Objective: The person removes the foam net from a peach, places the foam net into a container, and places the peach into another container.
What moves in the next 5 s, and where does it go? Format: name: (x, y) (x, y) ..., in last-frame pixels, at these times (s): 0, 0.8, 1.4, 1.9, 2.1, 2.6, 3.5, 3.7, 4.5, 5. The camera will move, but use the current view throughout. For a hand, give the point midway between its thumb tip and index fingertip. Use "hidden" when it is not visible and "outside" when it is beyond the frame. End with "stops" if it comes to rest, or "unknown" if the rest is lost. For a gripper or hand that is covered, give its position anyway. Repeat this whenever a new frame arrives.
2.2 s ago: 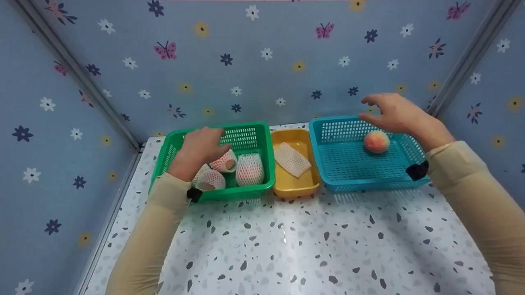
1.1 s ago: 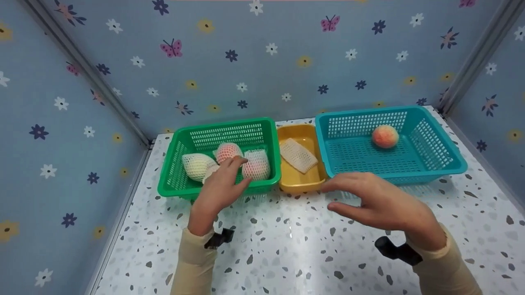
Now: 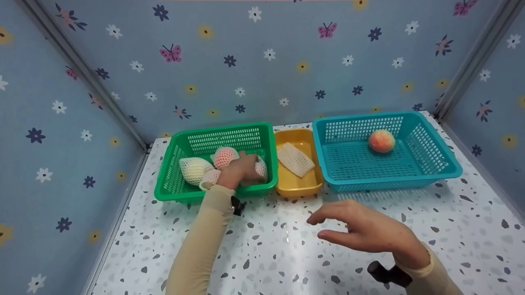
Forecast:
yellow-red peach: (258, 169) (259, 172) (254, 158) (277, 166) (288, 171) (304, 177) (313, 181) (313, 183) (311, 189) (316, 188)
white foam net: (259, 168) (259, 172) (256, 160) (280, 167) (291, 173) (303, 177) (311, 180) (312, 183) (309, 189) (309, 187)
left hand: (257, 166) (255, 169) (253, 155) (274, 162) (283, 166) (294, 168) (298, 170) (300, 172) (302, 180) (299, 180)
right hand: (307, 227) (311, 219) (316, 212) (326, 195) (332, 186) (333, 175) (321, 177) (317, 180) (306, 186) (311, 184)

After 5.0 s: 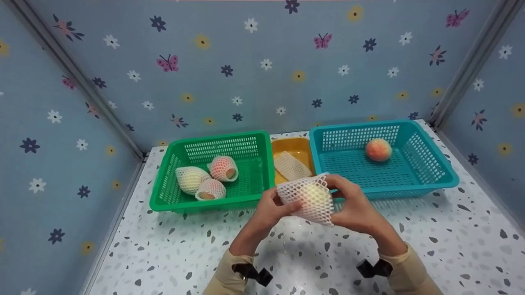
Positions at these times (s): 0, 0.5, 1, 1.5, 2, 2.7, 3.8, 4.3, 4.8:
yellow-red peach: (313, 200) (322, 196) (330, 191) (329, 191) (332, 191) (337, 187) (341, 186) (344, 184) (345, 183)
white foam net: (306, 199) (304, 197) (289, 190) (274, 173) (283, 159) (298, 152) (301, 171) stops
left hand: (296, 192) (288, 190) (272, 179) (258, 170) (270, 165) (293, 154) (298, 181) (297, 180) (300, 171)
right hand: (307, 196) (316, 192) (322, 188) (325, 188) (327, 187) (332, 183) (336, 182) (339, 181) (340, 179)

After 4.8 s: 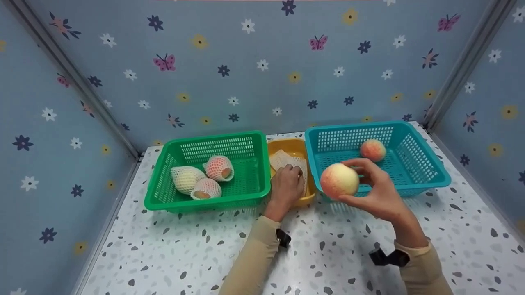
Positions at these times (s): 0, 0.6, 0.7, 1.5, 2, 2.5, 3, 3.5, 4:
yellow-red peach: (340, 181) (344, 179) (345, 178) (344, 160) (333, 157) (329, 170) (330, 175) (331, 174) (334, 172)
left hand: (296, 170) (322, 179) (325, 185) stops
right hand: (335, 177) (339, 175) (340, 174) (339, 155) (324, 154) (321, 167) (321, 172) (320, 169) (322, 166)

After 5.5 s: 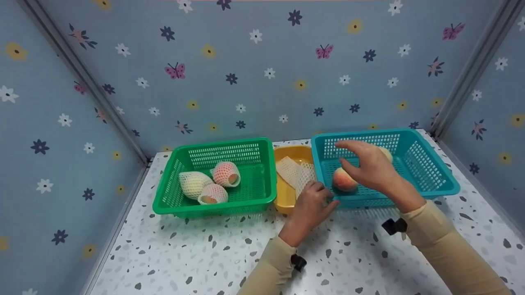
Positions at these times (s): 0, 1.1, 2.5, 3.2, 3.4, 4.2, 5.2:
yellow-red peach: (226, 174) (226, 174) (227, 174) (227, 174) (226, 173) (227, 170) (263, 174)
white foam net: (225, 173) (225, 173) (228, 173) (230, 175) (228, 174) (229, 170) (268, 173)
left hand: (331, 194) (316, 204) (223, 170) (225, 167) (223, 166) (227, 162) (259, 164)
right hand: (330, 150) (321, 159) (317, 195) (311, 199) (311, 200) (316, 200) (327, 188)

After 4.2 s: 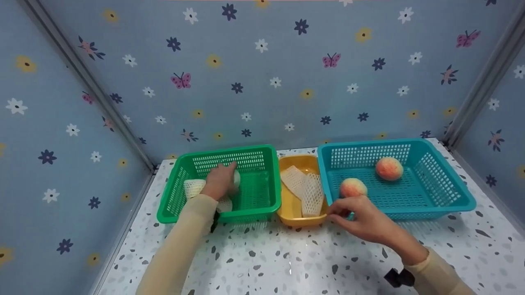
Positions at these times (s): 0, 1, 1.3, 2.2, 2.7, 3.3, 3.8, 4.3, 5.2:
yellow-red peach: (231, 179) (266, 189) (280, 203) (311, 222) (313, 222) (315, 228) (315, 227) (319, 227) (339, 219)
white foam net: (234, 179) (272, 188) (284, 202) (313, 222) (312, 221) (313, 223) (312, 222) (310, 223) (287, 201)
left hand: (232, 171) (263, 178) (273, 191) (294, 208) (296, 209) (299, 210) (296, 211) (294, 217) (268, 196)
right hand: (322, 215) (333, 205) (325, 202) (329, 210) (322, 215) (309, 221) (309, 221) (312, 221) (335, 214)

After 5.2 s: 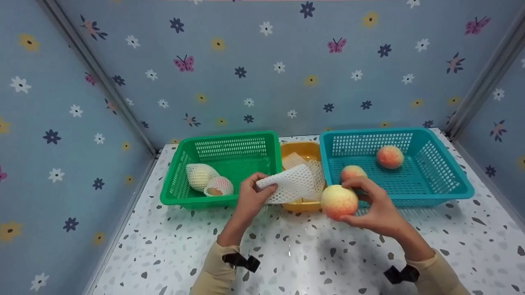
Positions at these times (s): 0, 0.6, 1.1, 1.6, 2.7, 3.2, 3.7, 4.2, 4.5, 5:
yellow-red peach: (339, 202) (349, 203) (354, 202) (361, 198) (360, 197) (359, 196) (369, 187) (374, 172) (361, 151) (345, 168)
white foam net: (288, 184) (291, 168) (305, 152) (301, 157) (296, 164) (296, 163) (295, 168) stops
left hand: (269, 179) (276, 172) (301, 154) (302, 163) (301, 178) (302, 174) (315, 177) (329, 190) (333, 194) (333, 195)
right hand: (335, 198) (345, 199) (350, 197) (357, 195) (357, 193) (357, 192) (367, 183) (371, 165) (356, 147) (337, 162)

